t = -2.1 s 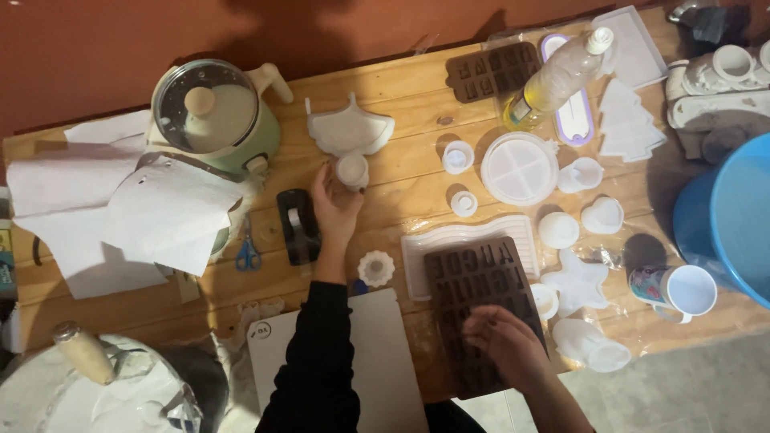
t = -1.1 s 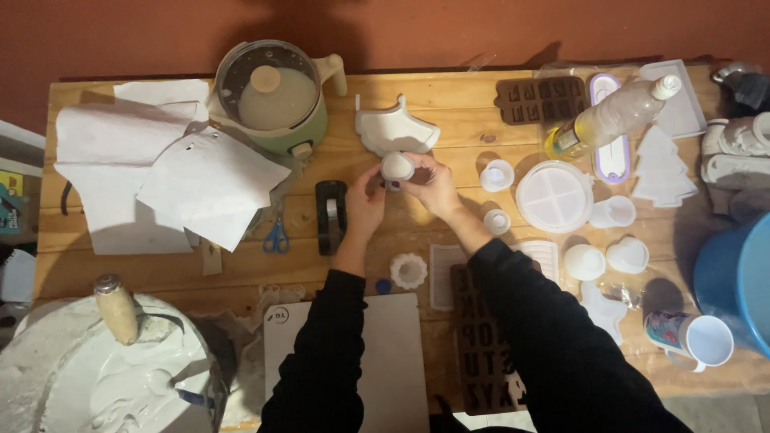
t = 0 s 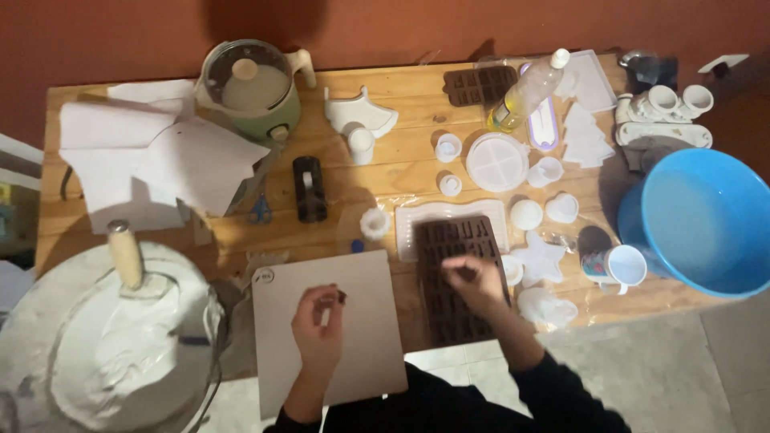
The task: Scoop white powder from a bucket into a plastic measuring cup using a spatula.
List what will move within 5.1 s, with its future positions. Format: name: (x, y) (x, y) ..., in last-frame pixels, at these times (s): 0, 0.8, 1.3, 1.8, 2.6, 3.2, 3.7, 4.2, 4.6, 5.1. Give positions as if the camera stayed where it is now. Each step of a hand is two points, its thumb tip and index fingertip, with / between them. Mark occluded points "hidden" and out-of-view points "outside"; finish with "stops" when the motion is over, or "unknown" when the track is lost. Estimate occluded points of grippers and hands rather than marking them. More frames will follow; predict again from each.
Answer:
translucent plastic cup mold: (448, 148) (448, 148) outside outside (136, 299) (144, 303) (151, 300) (154, 289) (155, 269) (183, 315)
blue-handled spoon: (185, 339) (185, 339) (185, 339) (185, 339) (216, 301) (215, 315) (214, 321) (212, 327) (150, 348) outside
left hand: (338, 299)/(334, 291) (336, 399)/(341, 375) outside outside (70, 330)/(38, 305) (71, 332)/(37, 307) (77, 331)/(43, 305) (89, 328)/(63, 297) (69, 318)/(38, 283) (44, 400)/(38, 355)
right hand: (451, 270)/(447, 260) (449, 170)/(451, 165) outside outside (250, 309)/(258, 303) (241, 337)/(251, 325) (251, 325)/(256, 318) (226, 328)/(237, 318) (199, 354)/(203, 336) outside

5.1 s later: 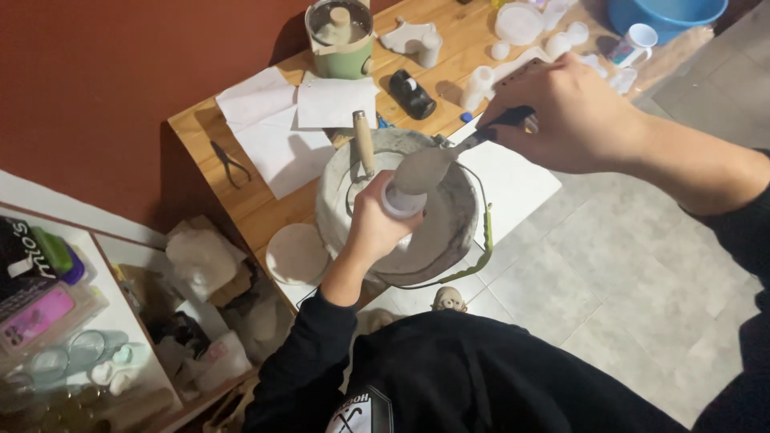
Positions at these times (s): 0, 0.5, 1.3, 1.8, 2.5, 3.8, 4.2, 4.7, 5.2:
translucent plastic cup mold: (402, 202) (405, 190) (405, 181) (404, 179) (344, 207) (343, 208) (386, 199) (404, 191) (400, 187)
blue-handled spoon: (467, 143) (446, 166) (452, 172) (451, 157) (435, 161) (435, 210) (475, 147) (455, 169) (457, 166)
left hand: (421, 211)/(405, 180) (431, 203)/(415, 166) (430, 197)/(419, 166) (428, 200)/(412, 165) (370, 208)/(343, 187) (366, 206)/(339, 190) (407, 206)/(386, 178) (427, 209)/(404, 165) (425, 205)/(404, 163)
right hand: (497, 135)/(487, 123) (491, 163)/(473, 151) (497, 178)/(464, 164) (490, 158)/(480, 147) (445, 162)/(442, 157) (454, 204)/(445, 200) (511, 141)/(501, 129) (495, 163)/(497, 160) (503, 169)/(498, 160)

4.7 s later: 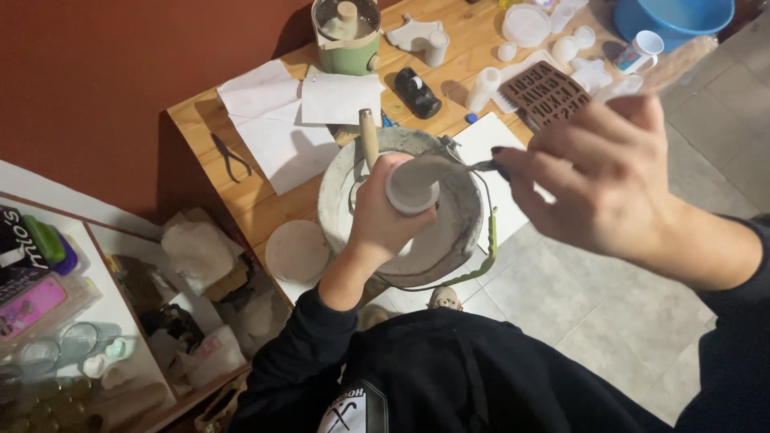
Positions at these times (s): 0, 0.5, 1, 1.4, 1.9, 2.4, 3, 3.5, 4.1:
translucent plastic cup mold: (411, 189) (408, 185) (376, 196) (418, 218) (579, 188) (592, 191) (583, 188) (587, 185) (597, 182)
blue-handled spoon: (469, 167) (472, 164) (465, 151) (422, 207) (453, 205) stops
left hand: (434, 207)/(412, 163) (433, 203)/(412, 160) (406, 205)/(386, 180) (448, 219)/(424, 195) (598, 189)/(584, 167) (612, 192)/(596, 173) (603, 192)/(587, 175) (606, 189)/(592, 170) (620, 185)/(602, 163)
right hand: (508, 162)/(511, 160) (516, 168)/(512, 160) (488, 152)/(483, 140) (438, 204)/(424, 197) (640, 145)/(584, 170) (630, 153)/(581, 179) (628, 147)/(585, 180) (615, 157)/(576, 183) (593, 190)/(555, 190)

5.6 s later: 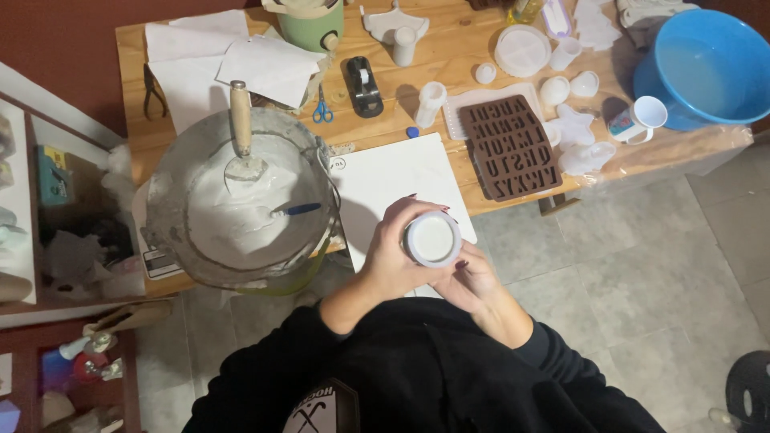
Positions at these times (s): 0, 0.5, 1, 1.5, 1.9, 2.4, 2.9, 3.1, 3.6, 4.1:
translucent plastic cup mold: (432, 238) (439, 237) (437, 230) (438, 241) (440, 239) (418, 234) (269, 227) (156, 216) (174, 206) (171, 198)
blue-handled spoon: (291, 210) (291, 210) (291, 210) (291, 210) (291, 210) (291, 210) (293, 200) (293, 196) (274, 176) (276, 208)
left hand: (454, 261)/(441, 215) (465, 260)/(452, 219) (470, 253)/(458, 219) (471, 270)/(466, 235) (465, 282)/(470, 237) (446, 245)/(430, 216) (306, 231)/(285, 203) (199, 214)/(167, 193) (200, 209)/(179, 186) (202, 203)/(174, 176)
right hand: (457, 251)/(429, 230) (458, 255)/(435, 233) (460, 251)/(435, 228) (460, 253)/(438, 230) (469, 245)/(448, 228) (500, 198)/(421, 219) (352, 201)/(344, 189) (307, 206)/(305, 196) (276, 181)/(283, 176) (282, 198)/(289, 201)

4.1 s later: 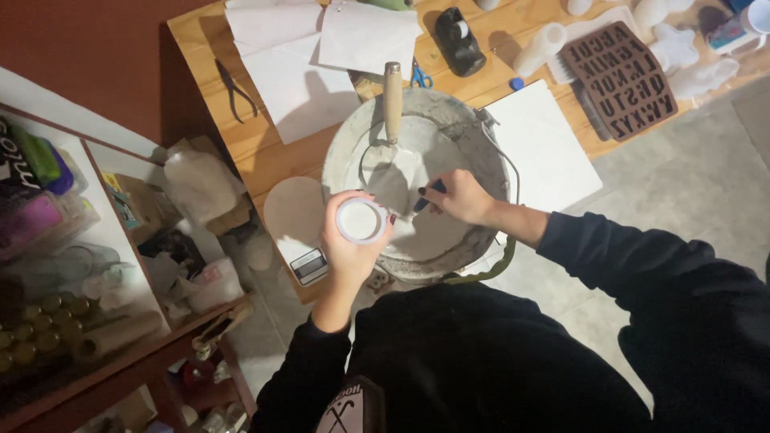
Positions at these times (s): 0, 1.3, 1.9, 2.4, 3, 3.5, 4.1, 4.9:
translucent plastic cup mold: (360, 220) (450, 168) (446, 169) (372, 183) (356, 197) (370, 178) (448, 177) (448, 179)
blue-handled spoon: (420, 204) (591, 270) (611, 205) (523, 139) (414, 214) (497, 180) (585, 165) (590, 165)
left hand: (391, 218)/(360, 195) (480, 192)/(465, 151) (476, 197)/(460, 150) (409, 200)/(389, 171) (388, 211)/(366, 182) (403, 193)/(379, 162) (479, 197)/(459, 153) (476, 198)/(455, 152)
right hand: (427, 193)/(429, 194) (607, 247)/(627, 242) (706, 191)/(689, 197) (579, 127)/(572, 127) (423, 198)/(425, 204) (546, 154)/(535, 160) (669, 142)/(648, 144) (656, 155)/(631, 154)

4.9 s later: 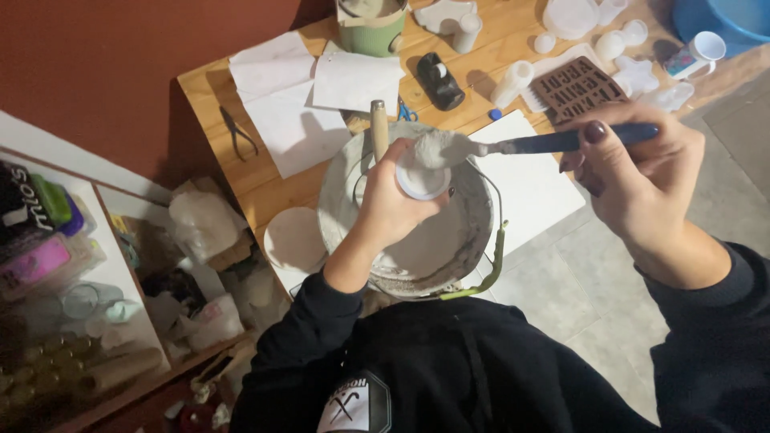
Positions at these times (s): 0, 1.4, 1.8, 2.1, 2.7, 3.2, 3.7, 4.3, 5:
translucent plastic cup mold: (422, 177) (375, 203) (491, 208) (556, 187) (489, 168) (491, 168) (486, 172) stops
blue-handled spoon: (529, 144) (423, 190) (440, 178) stops
left hand: (448, 192)/(427, 153) (406, 211)/(388, 187) (520, 217)/(501, 186) (581, 191)/(561, 167) (508, 180)/(481, 145) (490, 179)/(479, 160) (487, 184)/(474, 167) (485, 183)/(472, 166) (478, 181)/(470, 162)
right hand: (583, 133)/(565, 136) (430, 188)/(437, 185) (556, 179)/(552, 169) (569, 206)/(568, 169) (501, 183)/(496, 157) (499, 180)/(492, 156) stops

